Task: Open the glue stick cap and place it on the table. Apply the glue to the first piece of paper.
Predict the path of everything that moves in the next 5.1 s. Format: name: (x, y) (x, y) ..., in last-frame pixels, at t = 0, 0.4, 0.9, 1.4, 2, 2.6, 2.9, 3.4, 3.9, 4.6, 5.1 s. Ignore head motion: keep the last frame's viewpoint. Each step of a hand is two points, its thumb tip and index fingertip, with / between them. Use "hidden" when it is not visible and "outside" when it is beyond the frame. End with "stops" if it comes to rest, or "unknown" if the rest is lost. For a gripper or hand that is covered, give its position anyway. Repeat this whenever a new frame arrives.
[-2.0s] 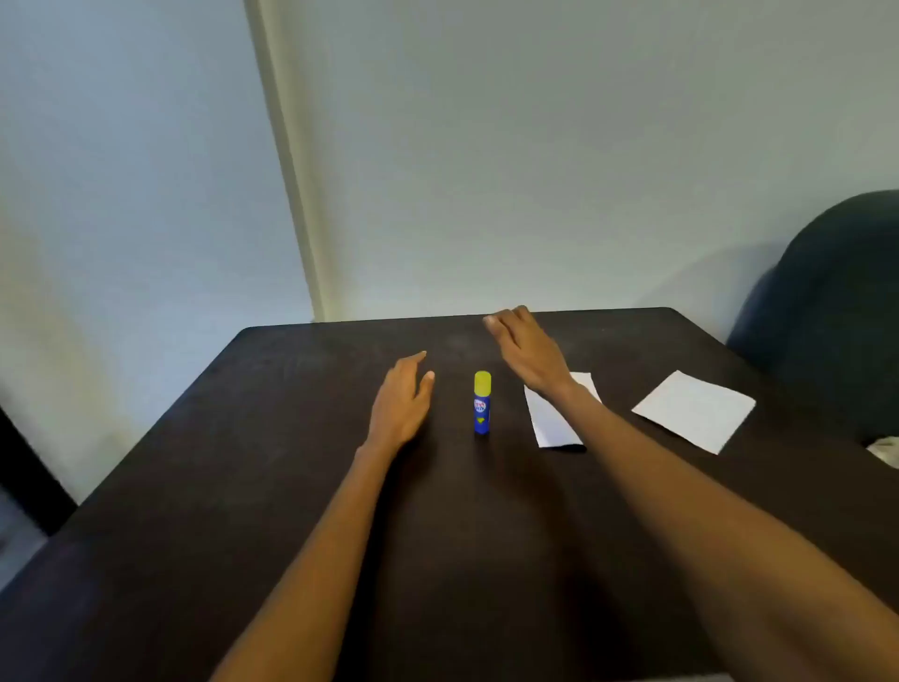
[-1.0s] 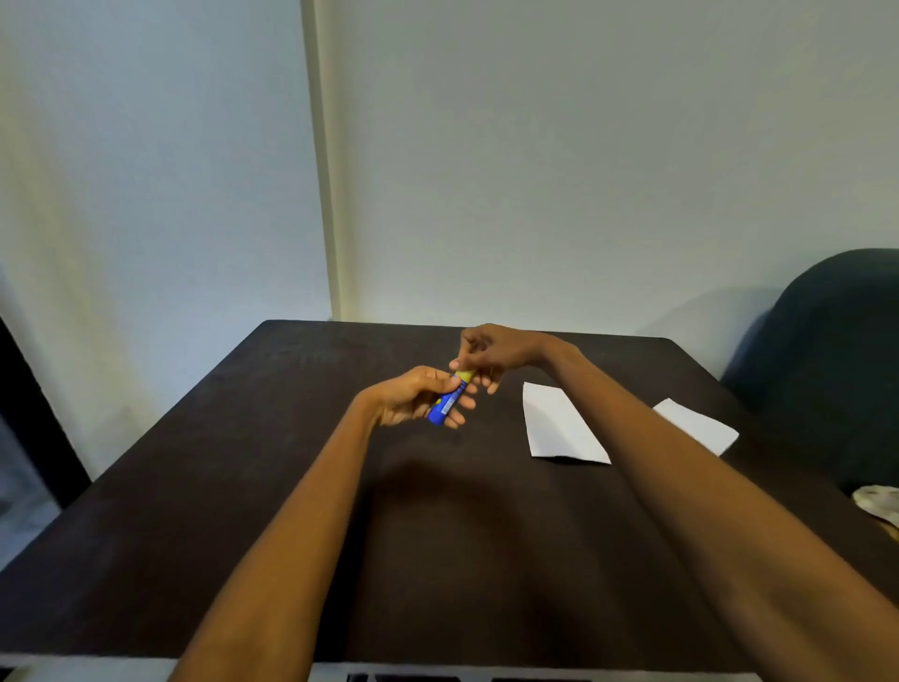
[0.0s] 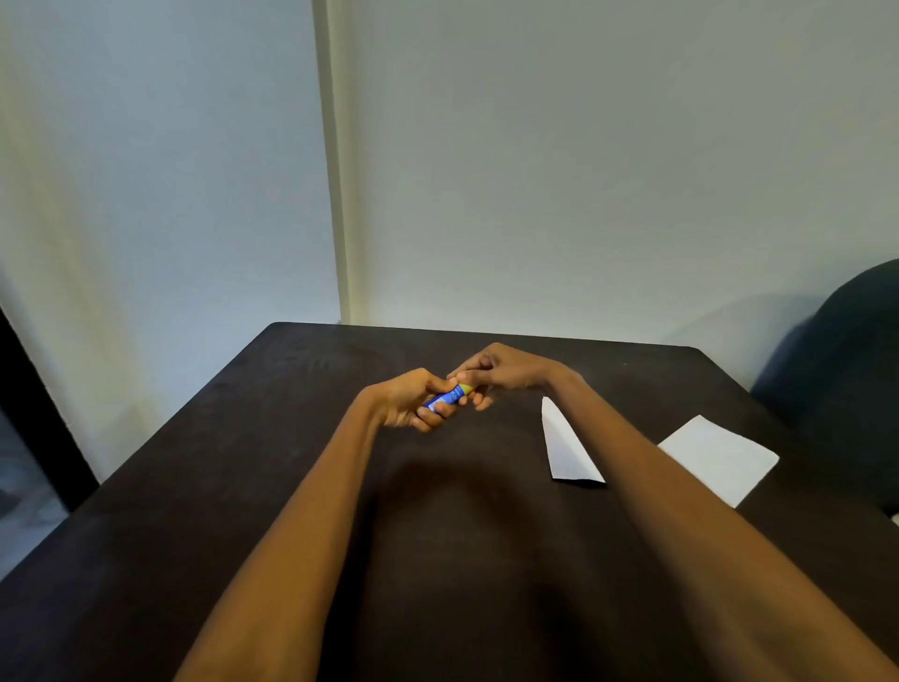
blue glue stick: (445, 401) (441, 390) (438, 399) (432, 405) (434, 380) (471, 371) (495, 374) (490, 385) (501, 382) (488, 389) (489, 392)
yellow glue stick cap: (465, 387) (512, 372) (449, 400) (456, 399) (463, 385) hidden hidden hidden hidden hidden hidden
left hand: (454, 387)/(461, 404) (449, 392)/(444, 397) (444, 391)/(446, 398) (433, 383)/(442, 394) (440, 375)/(431, 360) (477, 365)/(469, 355) (501, 365)/(490, 355) (492, 374)/(488, 368) (503, 371)/(499, 360) (484, 377)/(479, 362) (482, 380)/(480, 365)
right hand: (458, 377)/(447, 377) (517, 364)/(506, 373) (462, 414)/(475, 388) (451, 398)/(456, 393) (455, 387)/(459, 387) (479, 388)/(472, 390) (509, 391)/(491, 390) (504, 392)/(478, 406) (510, 388)/(474, 402) (501, 395)/(482, 418) (504, 390)/(477, 416)

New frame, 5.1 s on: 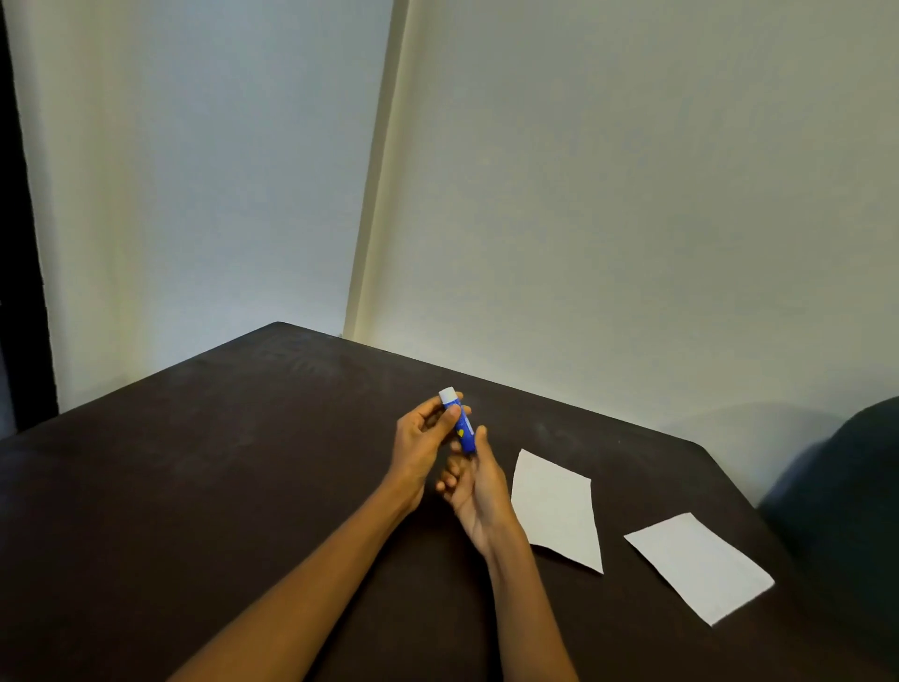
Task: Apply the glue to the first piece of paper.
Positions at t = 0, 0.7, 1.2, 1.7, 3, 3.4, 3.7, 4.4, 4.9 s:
blue glue stick: (459, 422) (456, 419) (452, 420) (454, 416) (464, 441) stops
white piece of paper: (556, 509) (556, 509) (556, 509) (556, 509) (556, 509) (543, 499) (551, 498) (495, 529) (457, 535)
left hand: (456, 410)/(459, 394) (452, 408)/(455, 394) (451, 408)/(452, 394) (450, 407)/(453, 392) (476, 449)/(462, 420) (490, 456)/(483, 466) (533, 488)/(501, 472) (476, 525)/(445, 462) (413, 521)/(397, 492)
right hand: (477, 426)/(442, 447) (476, 425)/(441, 450) (467, 433)/(440, 444) (471, 426)/(438, 445) (452, 468)/(471, 443) (560, 498)/(571, 473) (566, 515)/(577, 493) (533, 518)/(552, 485) (470, 463)/(495, 446)

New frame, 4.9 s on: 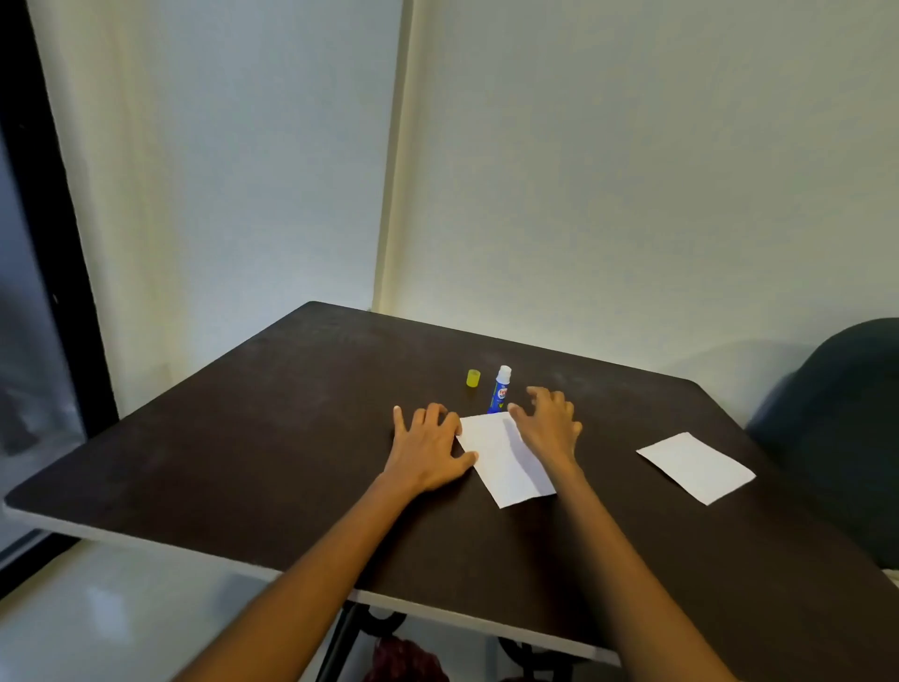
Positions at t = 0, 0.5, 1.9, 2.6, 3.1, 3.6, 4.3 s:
blue glue stick: (500, 391) (531, 361) (497, 388) (541, 408) (558, 392) (523, 386) (540, 408)
left hand: (473, 449)/(455, 430) (476, 443)/(461, 421) (480, 441)/(466, 419) (477, 437)/(464, 410) (523, 445)/(521, 418) (520, 453)/(512, 425) (512, 452)/(505, 424)
right hand: (512, 403)/(529, 389) (532, 354)/(527, 355) (485, 385)/(503, 372) (539, 395)/(556, 397) (553, 381)/(568, 378) (513, 377)/(532, 372) (528, 399)/(548, 394)

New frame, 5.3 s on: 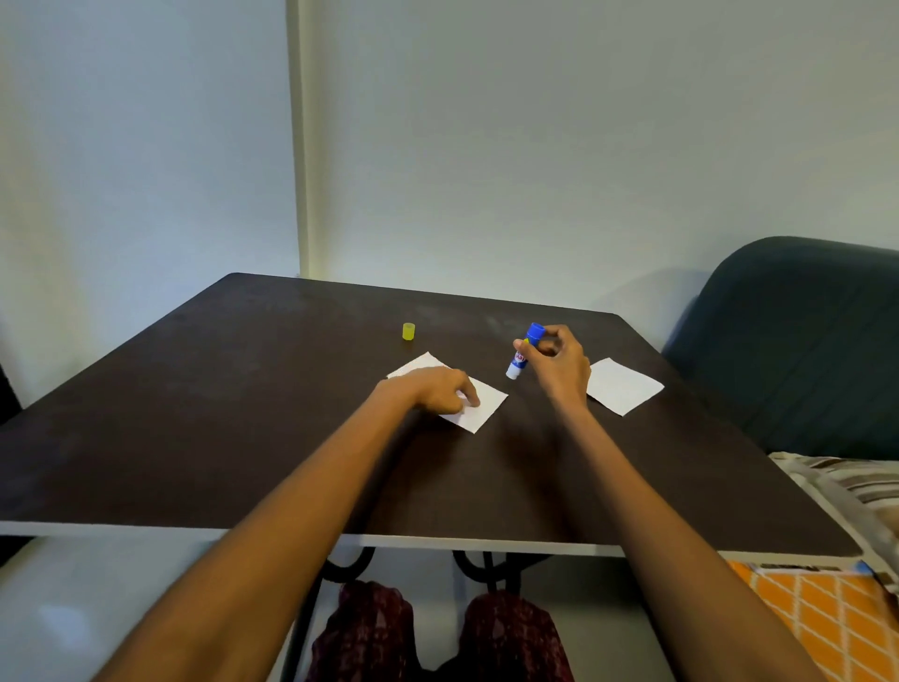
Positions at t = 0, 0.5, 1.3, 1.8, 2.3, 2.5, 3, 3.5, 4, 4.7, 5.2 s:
blue glue stick: (524, 352) (499, 347) (500, 347) (496, 352) (514, 370) (527, 374) (531, 367) (510, 353) (513, 364) (541, 395) (548, 409)
white piece of paper: (448, 391) (465, 394) (458, 393) (459, 394) (460, 397) (458, 397) (476, 406) (485, 409) (492, 409) stops
left hand: (455, 401)/(476, 400) (480, 412)/(470, 378) (484, 405)/(465, 381) (487, 406)/(474, 376) (493, 403)/(470, 376) (493, 399)/(463, 374) (490, 403)/(495, 386) (502, 411)/(493, 387) (504, 409)/(490, 387) stops
right hand: (515, 337)/(536, 336) (492, 333)/(511, 330) (490, 335)/(510, 331) (486, 342)/(505, 336) (503, 360)/(523, 356) (517, 362)/(536, 358) (523, 354)/(543, 349) (501, 341)/(521, 336) (504, 351)/(524, 346) (528, 385)/(549, 377) (537, 397)/(555, 389)

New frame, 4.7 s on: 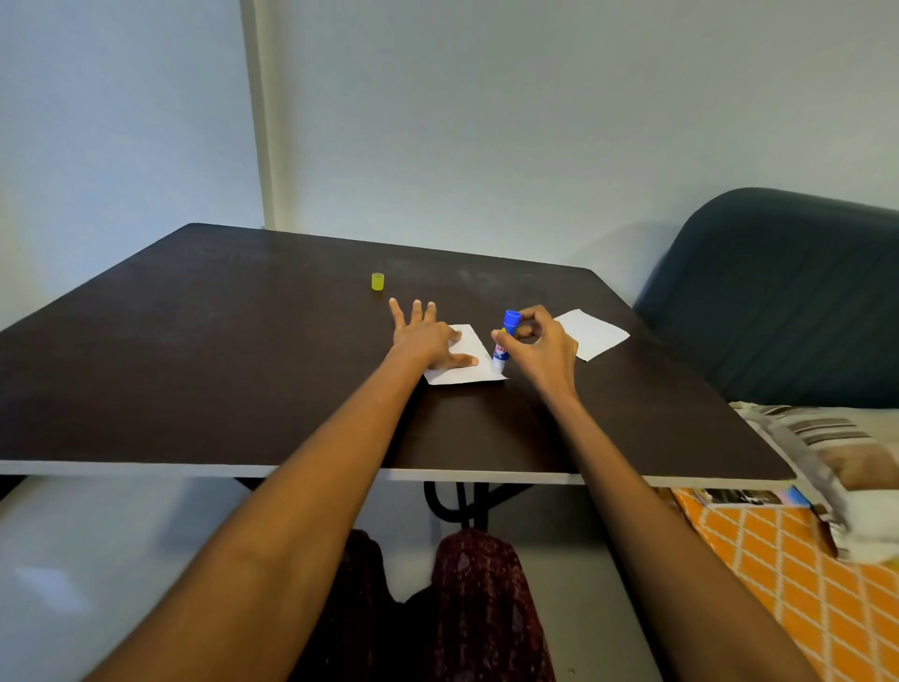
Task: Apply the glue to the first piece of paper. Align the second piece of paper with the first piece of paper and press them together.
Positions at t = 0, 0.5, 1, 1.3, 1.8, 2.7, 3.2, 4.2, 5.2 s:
blue glue stick: (506, 339) (513, 352) (523, 328) (510, 289) (440, 262) stops
white piece of paper: (459, 354) (459, 354) (458, 356) (439, 359) (428, 352) (428, 352) (428, 352) (428, 355) (424, 303)
white piece of paper: (590, 333) (590, 333) (590, 333) (590, 333) (590, 333) (590, 333) (576, 329) (474, 305) (444, 318)
left hand: (472, 360)/(452, 332) (473, 359)/(452, 333) (473, 359)/(452, 338) (459, 360)/(447, 342) (424, 257)/(433, 265) (472, 281)/(474, 278) (563, 315)/(541, 307) (415, 339)/(390, 324) (390, 285)/(397, 290)
right hand: (493, 328)/(514, 322) (501, 340)/(519, 332) (516, 318)/(529, 311) (518, 292)/(523, 291) (435, 280)/(442, 268) (533, 299)/(536, 285) (578, 340)/(587, 326) (491, 307)/(484, 305) (466, 303)/(467, 298)

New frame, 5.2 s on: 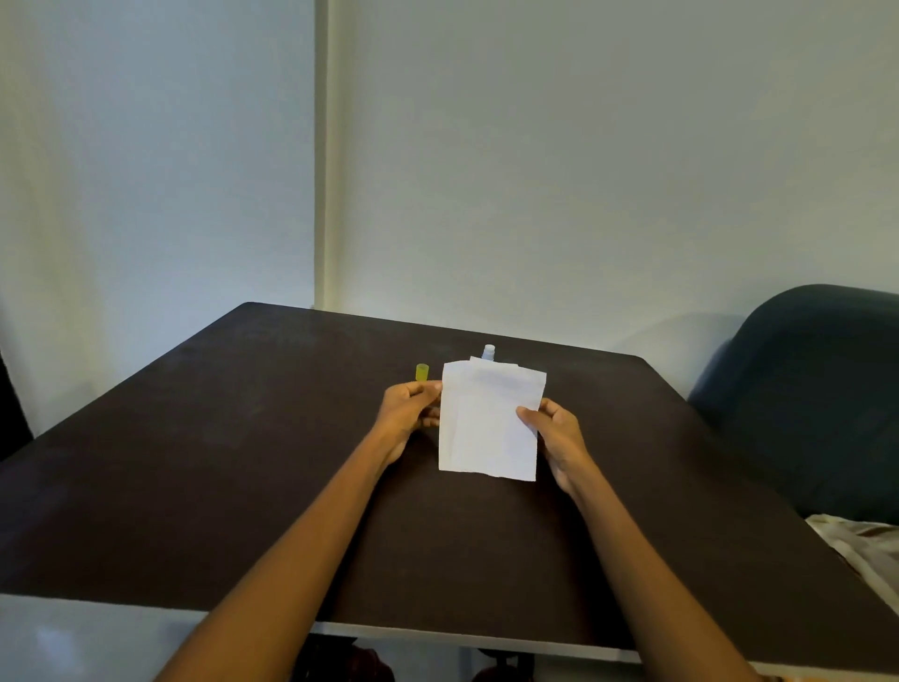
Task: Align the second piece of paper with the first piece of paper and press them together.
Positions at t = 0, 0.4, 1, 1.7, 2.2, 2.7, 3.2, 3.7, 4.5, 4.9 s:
white piece of paper: (475, 411) (472, 407) (474, 408) (477, 405) (480, 404) (468, 394) (483, 375) stops
white piece of paper: (492, 419) (533, 406) (484, 410) (481, 408) (481, 405) (468, 395) (483, 375) stops
left hand: (438, 384)/(444, 388) (439, 384)/(443, 385) (440, 381)/(448, 382) (441, 382)/(449, 381) (441, 382)/(447, 382) (429, 374)/(435, 375) (460, 384)/(465, 400) (461, 399)/(461, 407) (465, 391)/(459, 413) (466, 409)/(464, 415)
right hand: (517, 407)/(518, 401) (558, 396)/(547, 400) (513, 386)/(506, 389) (514, 388)/(509, 387) (515, 381)/(524, 377) (494, 392)/(498, 391) (509, 392)/(508, 395) (499, 398)/(515, 423) stops

